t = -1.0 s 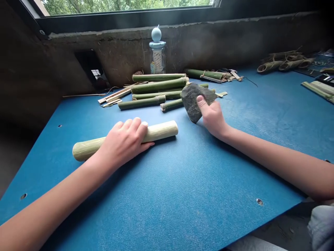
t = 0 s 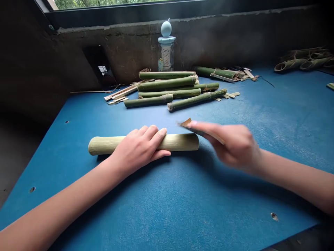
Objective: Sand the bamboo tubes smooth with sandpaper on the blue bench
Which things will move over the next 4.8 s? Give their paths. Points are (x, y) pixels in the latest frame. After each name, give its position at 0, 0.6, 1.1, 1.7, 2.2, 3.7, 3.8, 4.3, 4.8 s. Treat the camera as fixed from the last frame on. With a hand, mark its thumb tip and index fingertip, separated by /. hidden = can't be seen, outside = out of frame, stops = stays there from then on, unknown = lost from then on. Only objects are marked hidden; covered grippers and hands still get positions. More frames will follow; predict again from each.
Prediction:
pale peeled bamboo tube: (144, 144) (142, 139) (141, 140) (143, 138) (138, 150) (134, 151) stops
sandpaper sheet: (198, 130) (188, 133) (193, 124) (206, 120) (188, 136) (195, 133) (196, 136) (197, 134) (209, 118)
left hand: (169, 154)/(163, 133) (168, 147)/(158, 133) (163, 149)/(162, 133) (169, 149)/(160, 135) (173, 162)/(161, 143) (172, 158)/(155, 147) (173, 157)/(156, 147) (172, 157)/(154, 148) (172, 159)/(156, 146)
right hand: (205, 136)/(188, 123) (190, 148)/(173, 136) (193, 120)/(185, 124) (206, 112)/(199, 120) (189, 147)/(173, 144) (199, 144)/(183, 144) (200, 148)/(183, 147) (200, 147)/(181, 143) (211, 125)/(193, 123)

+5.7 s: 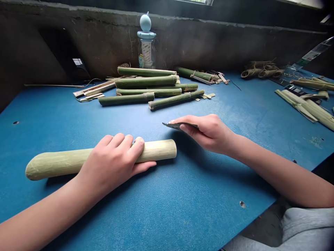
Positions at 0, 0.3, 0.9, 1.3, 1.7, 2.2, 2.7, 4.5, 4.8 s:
pale peeled bamboo tube: (103, 158) (102, 158) (102, 158) (103, 158) (104, 158) (105, 157) (97, 165) (142, 164) (134, 174)
sandpaper sheet: (180, 125) (175, 132) (173, 130) (172, 130) (171, 131) (175, 137) (177, 133) (171, 116) (160, 133)
left hand: (152, 163)/(136, 148) (152, 164)/(136, 148) (152, 163)/(137, 147) (152, 163)/(136, 148) (153, 163)/(137, 150) (151, 162)/(132, 152) (149, 162)/(132, 152) (113, 244)/(143, 215) outside
right hand: (180, 128)/(170, 126) (171, 142)/(162, 136) (167, 136)/(161, 139) (167, 141)/(162, 140) (164, 140)/(162, 141) (178, 148)/(161, 147) (182, 141)/(166, 137) (168, 123)/(152, 122) (159, 148)/(142, 147)

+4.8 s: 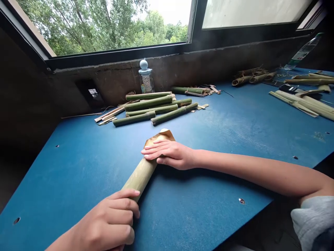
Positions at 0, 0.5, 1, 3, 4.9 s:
pale peeled bamboo tube: (142, 174) (141, 173) (139, 172) (143, 169) (149, 174)
sandpaper sheet: (159, 142) (137, 162) (151, 136) (155, 124) (168, 123)
right hand: (159, 153)/(147, 154) (136, 173)/(130, 175) (144, 147)/(143, 150) (146, 134)/(146, 142) (164, 119)/(164, 126)

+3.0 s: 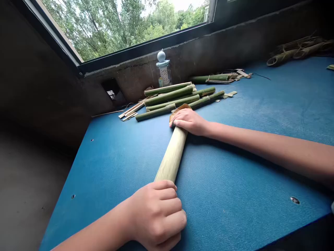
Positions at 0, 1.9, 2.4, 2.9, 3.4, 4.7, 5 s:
pale peeled bamboo tube: (171, 159) (177, 165) (156, 151) (168, 158) (166, 158) (163, 164) (165, 164)
sandpaper sheet: (180, 114) (192, 114) (184, 113) (170, 136) (161, 157) (166, 151) (175, 131)
left hand: (182, 226)/(179, 224) (188, 229)/(192, 212) (151, 180)/(140, 164) (165, 190)/(156, 184) (164, 193)/(152, 196) (161, 191)/(151, 196) (159, 190)/(146, 200)
right hand: (171, 126)/(170, 134) (188, 110)/(187, 118) (178, 129)/(171, 117) (172, 151)/(160, 146) (165, 165)/(155, 167) (166, 169)/(158, 152) (177, 139)/(169, 131)

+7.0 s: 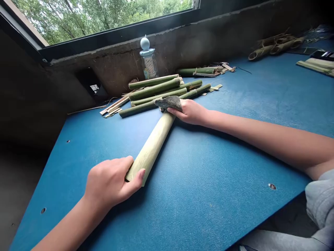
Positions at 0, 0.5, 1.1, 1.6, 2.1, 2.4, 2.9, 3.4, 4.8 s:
pale peeled bamboo tube: (154, 143) (155, 137) (150, 134) (152, 134) (153, 134) (153, 133) (154, 135) (156, 134) (157, 132)
sandpaper sheet: (169, 104) (152, 140) (161, 117) (157, 123) (155, 122) (141, 154) (144, 158) (146, 156) (143, 151)
left hand: (139, 167)/(127, 174) (144, 170)/(132, 165) (127, 156)/(118, 168) (140, 165)/(124, 163) (142, 162)/(129, 153) (142, 167)/(129, 158) (142, 170)/(132, 165) (145, 169)/(132, 164) (148, 167)/(134, 158)
right hand: (167, 111)/(166, 110) (157, 142)/(149, 137) (162, 121)/(158, 115) (153, 140)/(141, 131) (153, 133)/(145, 127) (150, 159)/(134, 155) (149, 171)/(132, 173) (149, 167)/(133, 166) (146, 167)/(130, 161)

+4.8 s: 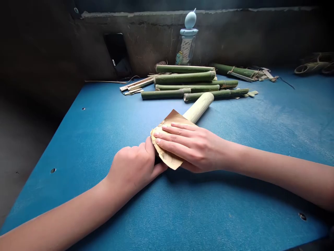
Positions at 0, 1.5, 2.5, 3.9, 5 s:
pale peeled bamboo tube: (184, 123) (184, 124) (187, 126) (193, 127) (189, 126)
sandpaper sheet: (172, 139) (176, 139) (179, 136) (185, 136) (209, 110)
left hand: (167, 156)/(150, 144) (164, 155)/(148, 152) (165, 158)/(147, 154) (170, 163)/(147, 153) (168, 162)/(145, 156)
right hand: (172, 156)/(155, 145) (173, 154)/(158, 146) (175, 153)/(159, 146) (176, 154)/(161, 146) (198, 125)/(185, 119)

